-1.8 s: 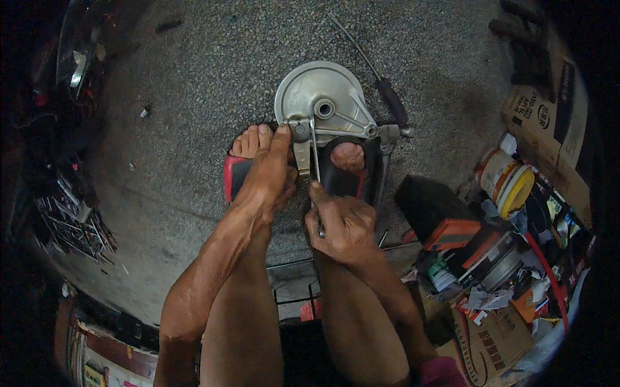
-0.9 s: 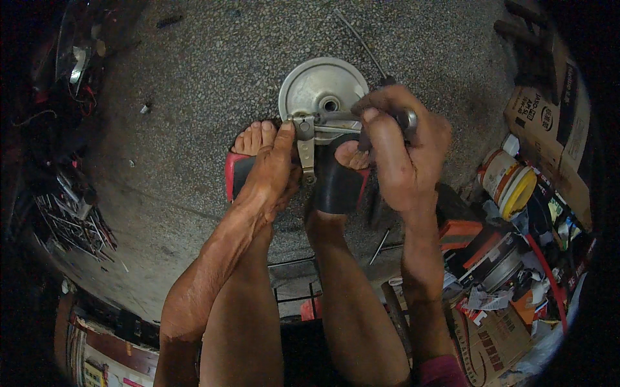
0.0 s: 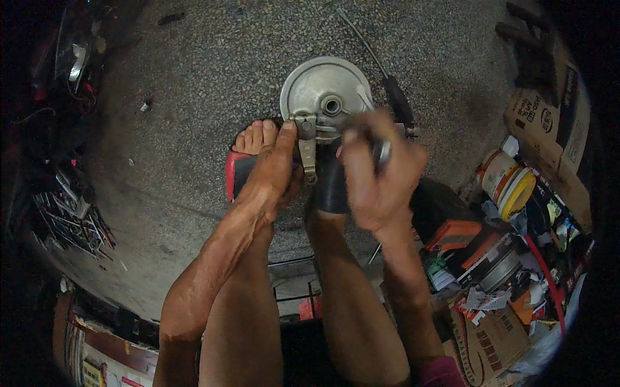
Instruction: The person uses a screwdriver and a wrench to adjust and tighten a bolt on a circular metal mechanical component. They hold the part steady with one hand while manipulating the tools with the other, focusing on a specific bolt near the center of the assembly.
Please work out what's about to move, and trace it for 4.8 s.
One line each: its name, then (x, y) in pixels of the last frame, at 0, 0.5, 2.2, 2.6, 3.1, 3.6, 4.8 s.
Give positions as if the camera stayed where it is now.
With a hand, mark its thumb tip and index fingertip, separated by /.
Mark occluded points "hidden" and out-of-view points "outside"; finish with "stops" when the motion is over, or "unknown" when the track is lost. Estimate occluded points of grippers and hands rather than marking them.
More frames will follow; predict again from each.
long steel wrench with socket end: (347, 131) (357, 173) (374, 153) (357, 118) (329, 81) (347, 86) (335, 156)
left hand: (295, 153)/(277, 129) (289, 149)/(274, 129) (288, 138)/(274, 129) (287, 133)/(275, 134) (277, 128)/(277, 133) (290, 132)/(278, 139) (291, 134)/(276, 135)
right hand: (349, 137)/(344, 128) (356, 204)/(359, 186) (389, 164)/(381, 153) (369, 113)/(361, 113) (325, 43)/(330, 62) (345, 60)/(345, 76) (332, 161)/(333, 150)

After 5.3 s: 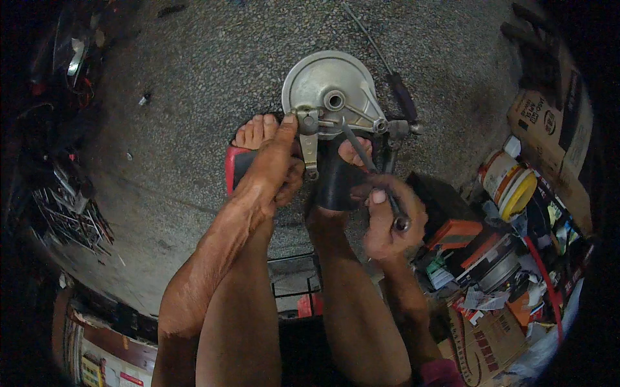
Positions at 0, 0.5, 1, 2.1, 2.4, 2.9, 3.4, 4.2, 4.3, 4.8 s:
long steel wrench with socket end: (371, 169) (352, 116) (334, 128) (349, 93) (335, 109) (361, 166) (360, 124) (336, 158) (330, 167) (374, 139)
left hand: (291, 127)/(281, 131) (285, 129)/(275, 134) (288, 132)/(276, 134) (289, 131)/(277, 132) (288, 131)/(275, 132) (290, 142)/(277, 128) (288, 130)/(278, 132) (293, 132)/(280, 132) (291, 136)/(277, 128) (293, 131)/(275, 121)
right hand: (371, 192)/(367, 178) (353, 114)/(346, 111) (323, 134)/(328, 121) (354, 80)/(348, 84) (319, 105)/(324, 104) (352, 187)/(353, 167) (362, 122)/(359, 119) (324, 174)/(328, 154) (320, 200)/(321, 179) (392, 139)/(375, 137)

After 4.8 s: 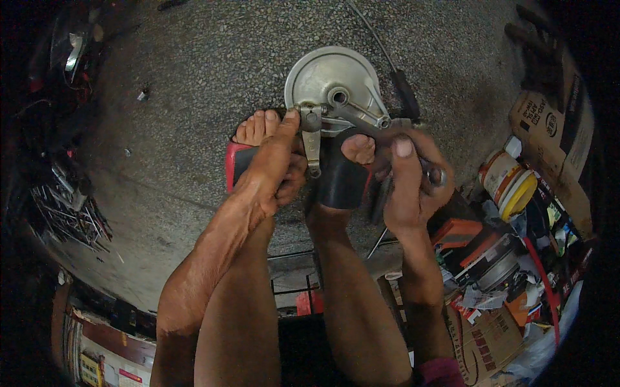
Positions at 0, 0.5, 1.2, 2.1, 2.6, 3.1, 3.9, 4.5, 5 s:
long steel wrench with socket end: (382, 138) (344, 74) (361, 164) (354, 90) (333, 168) (379, 138) (353, 140) (378, 135) (344, 86)
left hand: (296, 127)/(277, 117) (291, 136)/(281, 124) (293, 144)/(277, 122) (289, 121)/(285, 131) (292, 125)/(283, 132) (293, 133)/(281, 124) (291, 132)/(282, 130) (290, 127)/(282, 127) (293, 128)/(285, 125)
right hand: (401, 139)/(382, 135) (335, 38)/(343, 58) (355, 190)/(355, 172) (351, 64)/(357, 81) (330, 196)/(327, 183) (395, 140)/(383, 133) (352, 147)/(348, 131) (398, 134)/(385, 130) (333, 69)/(342, 80)

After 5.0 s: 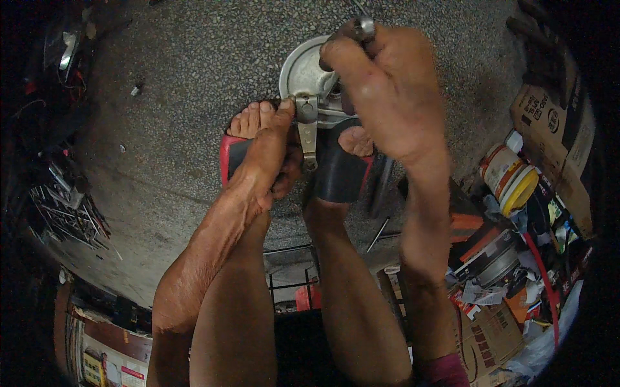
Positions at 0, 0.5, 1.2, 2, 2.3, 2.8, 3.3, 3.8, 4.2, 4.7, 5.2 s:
long steel wrench with socket end: (337, 74) (331, 157) (352, 103) (343, 162) (385, 152) (346, 86) (337, 158) (360, 134) (343, 83) (335, 150) (378, 139)
small silver combination wrench: hidden hidden hidden hidden (281, 142) (290, 120) (293, 114) stops
left hand: (288, 120)/(280, 117) (289, 130)/(277, 119) (286, 124)/(272, 117) (289, 132)/(272, 112) (277, 115)/(273, 115) (287, 124)/(290, 113) (289, 120)/(292, 111) (288, 116)/(293, 112) (285, 121)/(285, 110) (289, 121)/(292, 111) (285, 116)/(285, 106)
right hand: (325, 57)/(335, 68) (326, 191)/(324, 172) (354, 95)/(350, 105) (336, 187)/(332, 168) (390, 153)/(384, 137) (340, 71)/(351, 75) (332, 187)/(334, 170) (364, 149)/(364, 137) (342, 63)/(346, 73) (330, 168)/(330, 150) (395, 153)/(381, 140)

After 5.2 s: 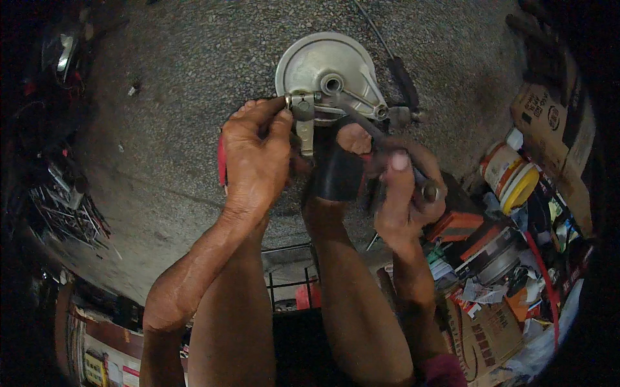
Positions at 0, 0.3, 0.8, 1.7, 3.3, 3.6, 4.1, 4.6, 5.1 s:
long steel wrench with socket end: (379, 137) (362, 118) (348, 123) (360, 120) (365, 73) (364, 79) (354, 163) (358, 135) (343, 139)
right hand: (396, 151)/(381, 138) (366, 118)/(359, 111) (338, 126)/(339, 116) (365, 120)/(357, 110) (377, 60)/(366, 59) (379, 64)/(370, 71) (348, 193)/(348, 177) (368, 150)/(366, 134) (341, 165)/(338, 150)

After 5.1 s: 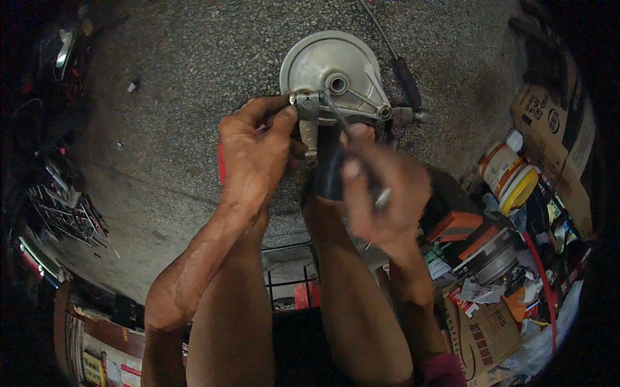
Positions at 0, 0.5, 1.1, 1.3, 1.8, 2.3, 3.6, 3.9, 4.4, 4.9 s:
long steel wrench with socket end: (352, 140) (441, 171) (436, 102) stops
small silver combination wrench: (293, 107) (266, 108) (271, 106) (273, 102) (266, 106) (267, 103) (267, 98) stops
left hand: (294, 111)/(295, 107) (287, 101)/(283, 99) (291, 100)/(293, 95) (294, 100)/(295, 97) (290, 91)/(292, 98) (293, 91)/(290, 101) (291, 92)/(290, 101) (290, 86)/(292, 97) (291, 88)/(294, 101) (288, 91)/(290, 102)
right hand: (346, 165)/(344, 150) (421, 167)/(429, 147) (347, 122)/(346, 89) (332, 116)/(325, 89) (329, 112)/(331, 90) (328, 109)/(332, 92) stops

